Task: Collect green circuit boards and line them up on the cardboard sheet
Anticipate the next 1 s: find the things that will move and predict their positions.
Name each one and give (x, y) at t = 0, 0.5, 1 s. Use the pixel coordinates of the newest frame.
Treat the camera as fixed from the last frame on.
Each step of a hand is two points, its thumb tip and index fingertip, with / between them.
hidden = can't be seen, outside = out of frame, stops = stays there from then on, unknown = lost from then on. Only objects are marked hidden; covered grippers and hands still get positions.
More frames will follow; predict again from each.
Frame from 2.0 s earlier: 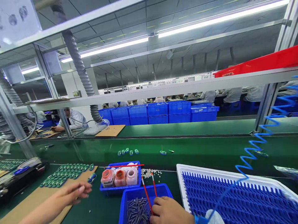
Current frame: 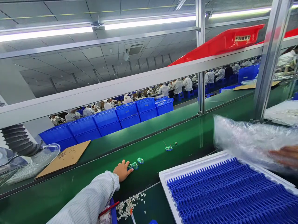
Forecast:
small green circuit board: (135, 166) (135, 166) (149, 159)
left hand: (132, 169)/(129, 163) (133, 170)/(132, 163) (136, 170)/(136, 162)
right hand: (278, 179)/(263, 193) (151, 183)/(144, 179) (150, 163)/(150, 157)

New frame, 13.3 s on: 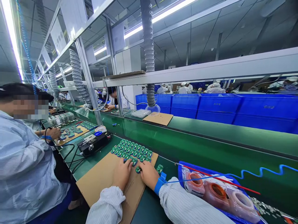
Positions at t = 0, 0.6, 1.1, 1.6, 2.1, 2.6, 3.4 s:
small green circuit board: (160, 169) (160, 169) (153, 168) (147, 168) (141, 167) hidden hidden
small green circuit board: (125, 161) (121, 159) (131, 162) (130, 163) (130, 162) (140, 165) (155, 153)
left hand: (130, 163)/(130, 159) (125, 162)/(128, 156) (136, 167)/(137, 163) (135, 166)/(136, 164) (128, 166)/(136, 162) (137, 170)/(137, 165) (141, 172)/(145, 170)
right hand: (141, 171)/(139, 168) (139, 170)/(138, 165) (155, 166)/(157, 165) unknown

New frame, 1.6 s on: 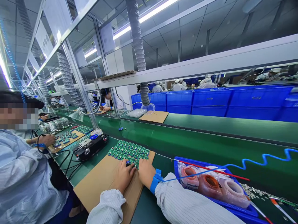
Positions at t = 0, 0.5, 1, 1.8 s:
small green circuit board: (145, 167) (139, 167) hidden hidden
small green circuit board: (128, 164) (127, 163) (137, 165) (152, 152)
left hand: (133, 166)/(134, 164) (125, 168)/(134, 162) (135, 171)/(134, 165) (139, 172)/(143, 169)

